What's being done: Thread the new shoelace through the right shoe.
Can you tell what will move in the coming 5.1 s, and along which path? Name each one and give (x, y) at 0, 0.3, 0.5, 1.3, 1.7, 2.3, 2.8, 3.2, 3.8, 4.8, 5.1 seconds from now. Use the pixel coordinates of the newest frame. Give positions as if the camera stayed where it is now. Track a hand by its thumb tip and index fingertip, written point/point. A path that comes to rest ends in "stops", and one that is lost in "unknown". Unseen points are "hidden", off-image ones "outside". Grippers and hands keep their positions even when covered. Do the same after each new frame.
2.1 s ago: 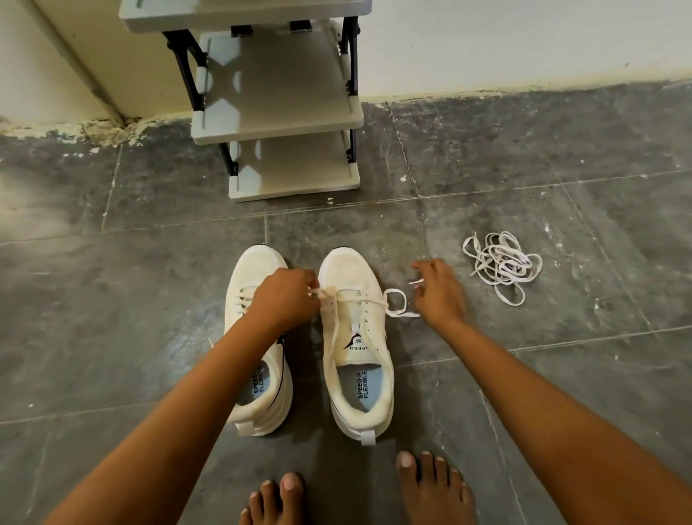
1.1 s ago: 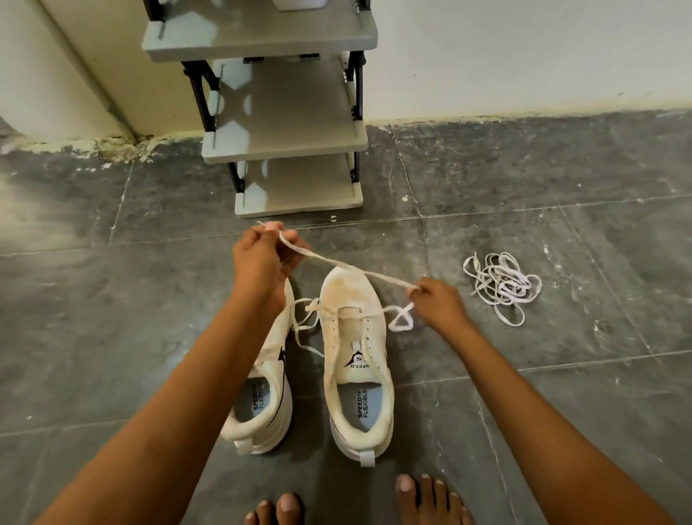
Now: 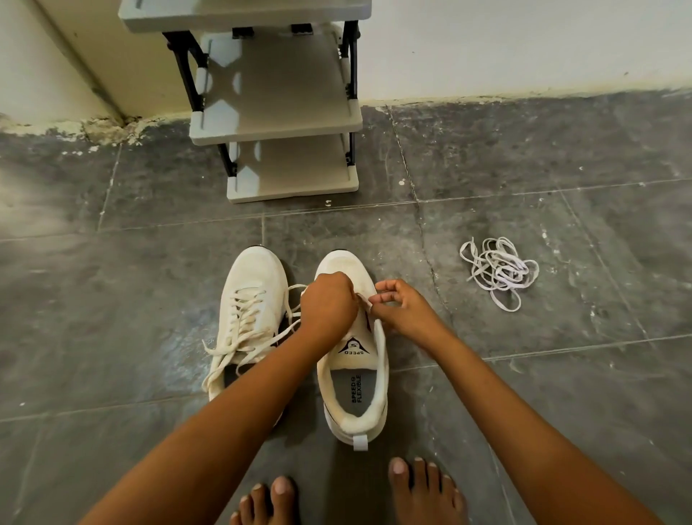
cream flat shoelace: (294, 308) (294, 306) (293, 310) (379, 275) (347, 302) (384, 258) (348, 283) (351, 280) (300, 283) hidden hidden
left hand: (349, 292)/(349, 296) (354, 296)/(359, 298) (352, 295)/(356, 292) (313, 311)/(319, 308) (312, 295)/(327, 294) (321, 310)/(340, 298) (293, 303)/(299, 306) (311, 324)/(308, 323) (274, 168)/(281, 164) unknown
right hand: (369, 307)/(374, 288) (369, 302)/(366, 291) (367, 303)/(364, 295) (436, 141)/(441, 145) (370, 296)/(379, 301) (444, 69)/(422, 96) (390, 216)/(363, 233) (378, 238)/(365, 236) (370, 147)/(367, 138) unknown

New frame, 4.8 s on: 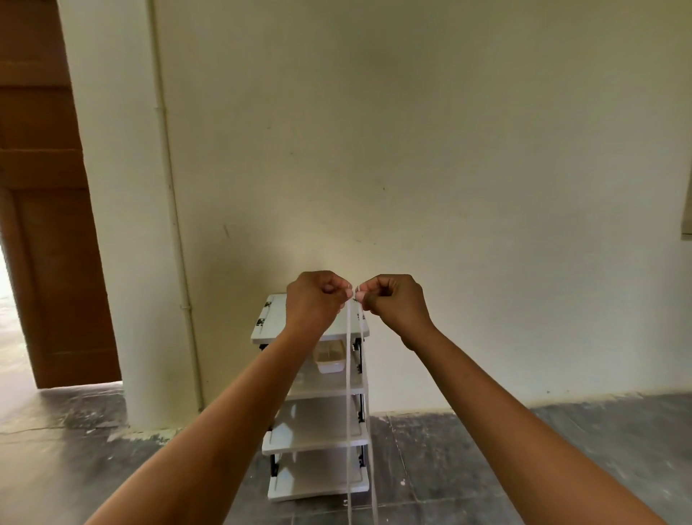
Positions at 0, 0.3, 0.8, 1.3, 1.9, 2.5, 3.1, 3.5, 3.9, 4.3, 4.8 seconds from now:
cream flat shoelace: (350, 406) (351, 405) (349, 406) (312, 509) outside outside outside outside outside outside outside
left hand: (347, 291)/(352, 291) (347, 289)/(351, 289) (343, 292)/(348, 294) (309, 376)/(314, 378) outside outside outside outside outside stops
right hand: (359, 294)/(357, 294) (356, 293)/(357, 292) (354, 298)/(353, 298) (321, 405)/(313, 415) outside outside outside outside outside outside (402, 453)/(399, 466)

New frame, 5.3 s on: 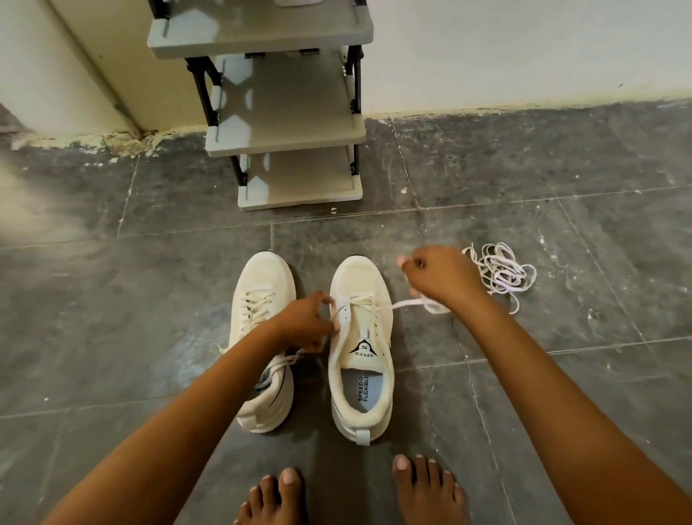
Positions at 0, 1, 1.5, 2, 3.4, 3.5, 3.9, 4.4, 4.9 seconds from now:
cream flat shoelace: (387, 306) (374, 299) (373, 295) (368, 302) (402, 298) (401, 299) (363, 308) (350, 303) (314, 269)
left hand: (333, 330)/(334, 312) (290, 271)/(318, 272) (321, 261)/(327, 259) (349, 270)/(338, 263) (342, 315)/(346, 304) (345, 311)/(345, 303) (337, 295)/(333, 300) (327, 258)/(319, 258) (216, 142)/(227, 161)
right hand: (400, 256)/(413, 277) (406, 268)/(395, 260) (374, 272)/(364, 275) (355, 280)/(351, 282) (353, 309)/(354, 317) (351, 309)/(353, 318) (348, 322)/(376, 275) (349, 325)/(383, 287) (350, 324)/(385, 282)

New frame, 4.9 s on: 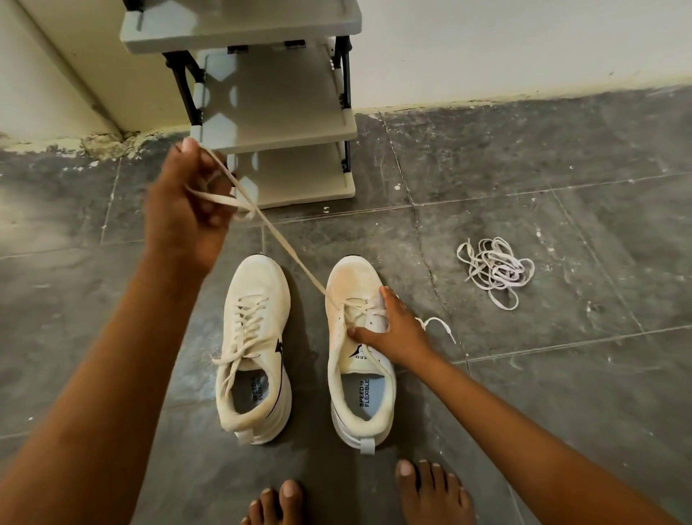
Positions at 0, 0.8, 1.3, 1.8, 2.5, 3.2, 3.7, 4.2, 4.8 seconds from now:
cream flat shoelace: (308, 274) (341, 303) (346, 307) (373, 310) (378, 311) (383, 310) (374, 314) (390, 314) (383, 318)
left hand: (197, 143)/(210, 163) (327, 277)/(327, 283) (317, 272)/(330, 280) (357, 313)/(365, 309) (367, 312)/(370, 309) (352, 342)/(334, 313) (344, 325)/(336, 315) (342, 325)/(333, 317) (333, 324)/(328, 328)
right hand: (347, 327)/(382, 282) (350, 325)/(383, 283) (350, 330)/(383, 294) (380, 321)/(374, 317) (376, 317)/(372, 318) (409, 191)/(424, 198) (383, 308)/(391, 321) (382, 271)/(391, 280) (386, 338)/(388, 352)

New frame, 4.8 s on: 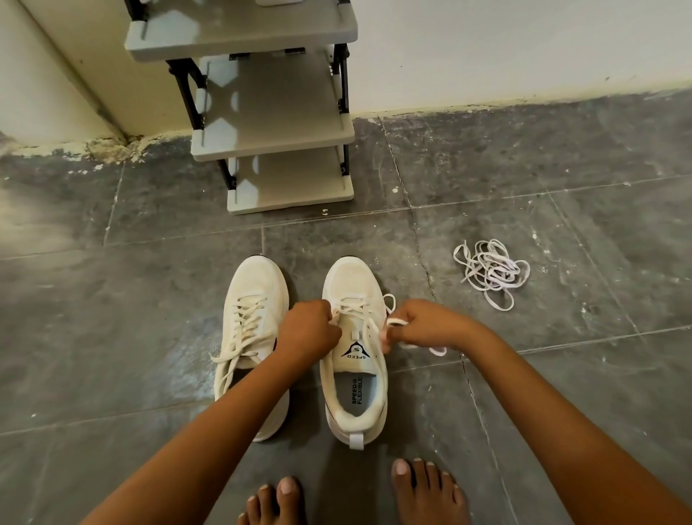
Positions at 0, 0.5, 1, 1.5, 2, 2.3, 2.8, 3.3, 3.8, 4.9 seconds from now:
cream flat shoelace: (378, 317) (391, 330) (388, 324) (370, 305) (365, 308) (382, 303) (371, 317) (370, 319) (367, 326) (348, 309)
left hand: (330, 324)/(325, 327) (341, 309)/(329, 319) (339, 303)/(328, 315) (336, 248)/(335, 224) (313, 248)/(319, 249) (371, 311)/(383, 310) (357, 282)/(360, 272) (338, 284)/(341, 276) (348, 309)/(330, 294) (327, 314)/(333, 316)
right hand: (382, 337)/(384, 350) (422, 326)/(414, 329) (411, 286)/(413, 289) (360, 259)/(347, 247) (373, 252)/(357, 248) (362, 243)/(353, 224) (357, 254)/(355, 254) (349, 288)/(341, 283) (354, 307)/(351, 311) (340, 317)/(339, 323)

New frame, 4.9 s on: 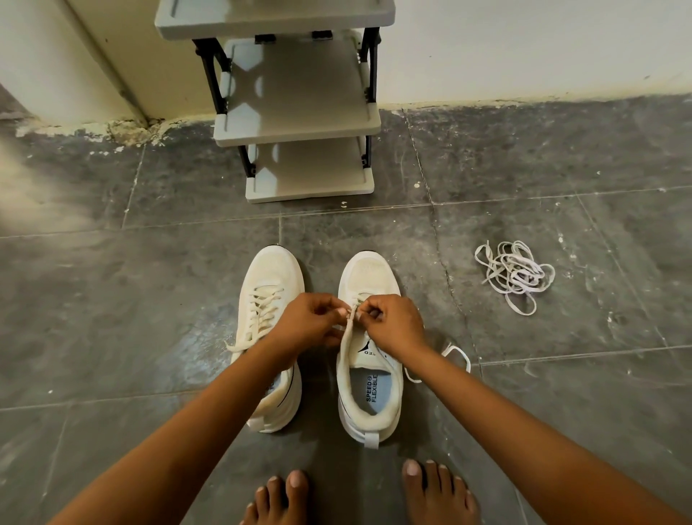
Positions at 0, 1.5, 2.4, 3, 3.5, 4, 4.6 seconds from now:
cream flat shoelace: (365, 305) (348, 292) (370, 303) (370, 305) (365, 300) (392, 315) (393, 309)
white sneaker: (370, 346) (352, 334) stops
left hand: (345, 309)/(351, 311) (326, 249)/(328, 248) (360, 299)/(365, 299) (367, 305)/(367, 290) (354, 317)/(352, 291) (351, 322)/(333, 298) (335, 310)/(329, 304)
right hand: (358, 312)/(356, 318) (351, 354)/(375, 289) (382, 324)/(376, 309) (376, 317)/(376, 307) (384, 290)/(377, 295) (385, 259)/(393, 279) (445, 161)/(440, 186)

